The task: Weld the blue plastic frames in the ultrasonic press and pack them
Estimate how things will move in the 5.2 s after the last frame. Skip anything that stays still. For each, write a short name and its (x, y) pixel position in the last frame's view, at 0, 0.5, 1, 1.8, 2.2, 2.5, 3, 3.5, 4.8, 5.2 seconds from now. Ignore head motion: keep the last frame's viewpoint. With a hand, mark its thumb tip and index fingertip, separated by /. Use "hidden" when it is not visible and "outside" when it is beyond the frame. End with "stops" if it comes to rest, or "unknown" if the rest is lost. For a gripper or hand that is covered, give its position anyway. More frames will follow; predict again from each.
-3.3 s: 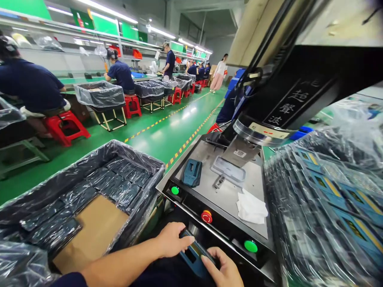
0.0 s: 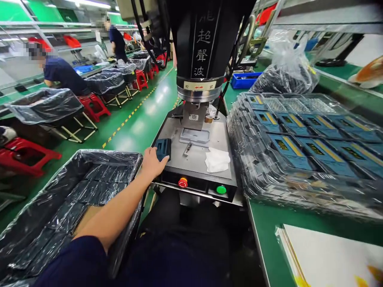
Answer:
blue plastic frame: (162, 147) hidden hidden (179, 217) (182, 214) (180, 210) (178, 212) (175, 204) (197, 134) (197, 134)
yellow translucent strip: hidden hidden outside (178, 201) (175, 205) (173, 202) (172, 205) (167, 200) (192, 135) (193, 136)

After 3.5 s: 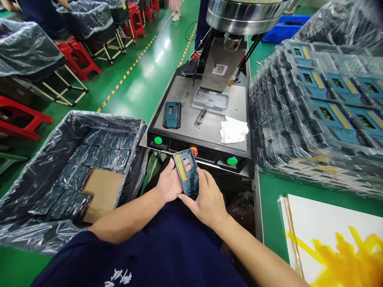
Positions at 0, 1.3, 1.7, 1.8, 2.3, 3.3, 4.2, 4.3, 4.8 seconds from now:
blue plastic frame: (187, 171) (213, 97) (212, 97) (211, 98) (210, 97) (218, 96) stops
yellow translucent strip: (180, 167) (207, 98) (207, 100) (206, 99) (204, 98) (210, 97) hidden hidden hidden
left hand: (173, 157)/(194, 158) (143, 164)/(132, 154) (143, 164)/(132, 154) (143, 164)/(132, 154) (143, 163)/(132, 154) (168, 158)/(164, 145) (145, 157)/(133, 149) stops
right hand: (182, 193)/(196, 167) (222, 104)/(222, 98) (216, 105)/(218, 99) (214, 105)/(215, 100) (205, 109)/(208, 102) (233, 156)/(227, 158) (233, 153)/(227, 155) (234, 144)/(227, 147) (220, 107)/(223, 104)

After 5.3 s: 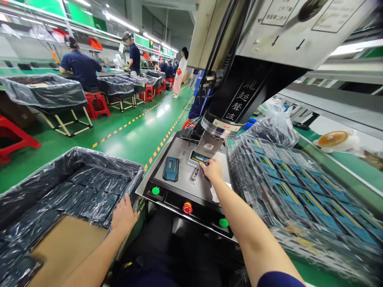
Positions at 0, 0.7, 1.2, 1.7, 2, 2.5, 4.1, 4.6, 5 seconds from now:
blue plastic frame: (200, 159) (201, 170) (188, 224) (184, 233) (182, 234) (180, 226) (272, 150) stops
yellow translucent strip: (198, 160) (193, 183) (187, 215) (183, 223) (178, 220) (183, 218) hidden hidden hidden
left hand: (134, 209)/(126, 194) (135, 207)/(126, 194) (176, 206)/(172, 199) (177, 215)/(174, 218) (183, 224)/(171, 202) (177, 208)/(172, 202) (152, 194)/(146, 191) (158, 186)/(153, 182) (182, 177)/(169, 161)
right hand: (201, 163)/(205, 163) (206, 174)/(205, 177) (191, 207)/(189, 217) (186, 224)/(185, 222) (188, 221)/(181, 221) (188, 256)/(189, 217) (272, 155)/(280, 156) (275, 155)/(278, 154) (343, 230)/(338, 225)

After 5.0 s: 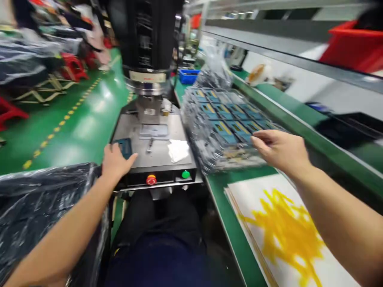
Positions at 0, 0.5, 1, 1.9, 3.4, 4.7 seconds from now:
blue plastic frame: (123, 148) (125, 171) (128, 203) (154, 206) (160, 152) (156, 128)
yellow translucent strip: hidden hidden (261, 189) (151, 194) (154, 156) (151, 131)
right hand: (254, 139)/(252, 137) (270, 200)/(266, 191) (263, 185)/(258, 178) (162, 205)/(156, 205) (168, 165)/(166, 145) (160, 132)/(160, 127)

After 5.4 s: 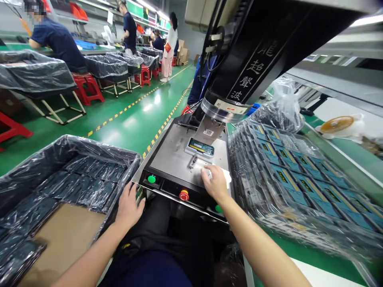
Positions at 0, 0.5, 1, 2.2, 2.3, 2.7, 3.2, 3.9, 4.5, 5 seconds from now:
blue plastic frame: (201, 147) (201, 147) (201, 147) (201, 148) (200, 147) (199, 146) (199, 145) (176, 216) (178, 221) (185, 218)
yellow translucent strip: (197, 148) (197, 148) hidden hidden (197, 148) (194, 148) (195, 148) (174, 209) (178, 213) (188, 210)
left hand: (142, 197)/(136, 184) (160, 198)/(158, 185) (143, 190)/(136, 179) (130, 198)/(125, 183) (130, 198)/(125, 183) (130, 198)/(125, 182) (130, 199)/(125, 182) (164, 195)/(164, 189) (173, 205)/(171, 204) (180, 196)/(176, 192)
right hand: (203, 170)/(203, 168) (215, 208)/(212, 210) (216, 211)/(213, 211) (204, 153)/(207, 152) (203, 152)/(206, 152) (200, 150)/(203, 152) (201, 149)/(202, 152) (180, 202)/(180, 207) (182, 215)/(180, 213) (192, 244)/(195, 208)

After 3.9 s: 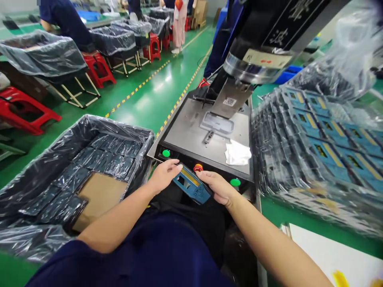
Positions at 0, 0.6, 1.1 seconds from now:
blue plastic frame: (192, 185) (194, 190) (201, 187)
yellow translucent strip: (190, 178) (194, 182) (205, 179)
left hand: (180, 166)/(179, 163) (189, 177)/(186, 176) (196, 168)/(192, 166)
right hand: (197, 172)/(196, 178) (198, 185)/(195, 184) (207, 209)/(211, 179)

